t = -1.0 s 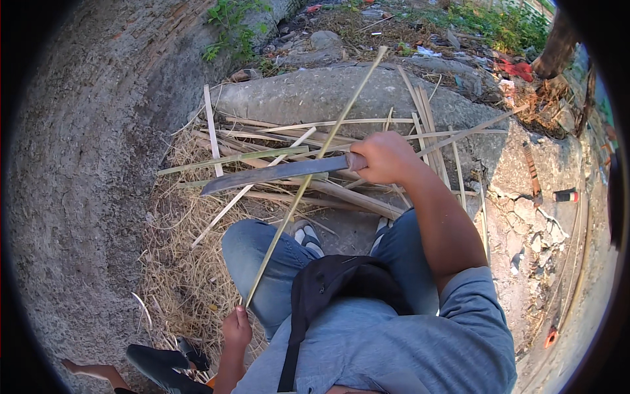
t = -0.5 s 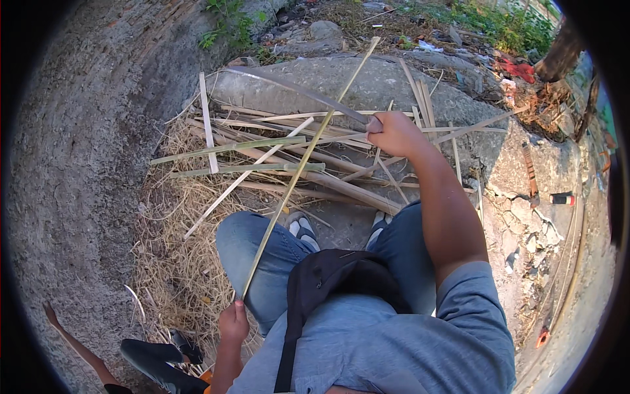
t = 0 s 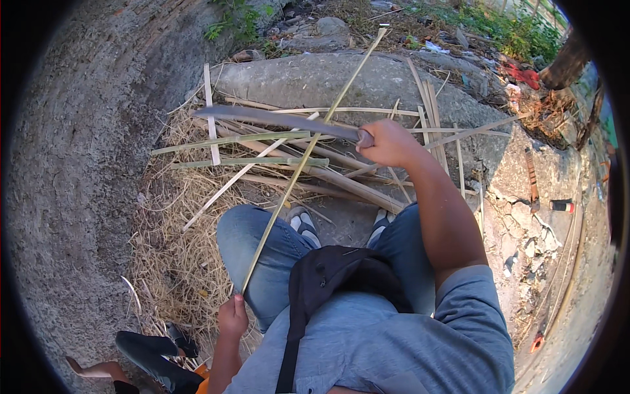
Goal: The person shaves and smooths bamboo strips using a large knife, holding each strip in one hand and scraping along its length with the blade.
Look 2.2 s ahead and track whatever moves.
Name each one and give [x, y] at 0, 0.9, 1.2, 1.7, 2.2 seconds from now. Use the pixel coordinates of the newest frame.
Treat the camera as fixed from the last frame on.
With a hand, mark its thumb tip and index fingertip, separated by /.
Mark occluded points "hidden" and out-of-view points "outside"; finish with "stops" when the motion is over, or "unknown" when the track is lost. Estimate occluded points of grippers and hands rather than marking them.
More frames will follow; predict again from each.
large machete knife: [290, 121] [299, 107] [279, 154] [276, 166] [287, 121]
right hand: [365, 155]/[366, 150] [365, 151]/[367, 147] [360, 159]/[364, 154] [355, 167]/[358, 160] [360, 156]/[361, 151]

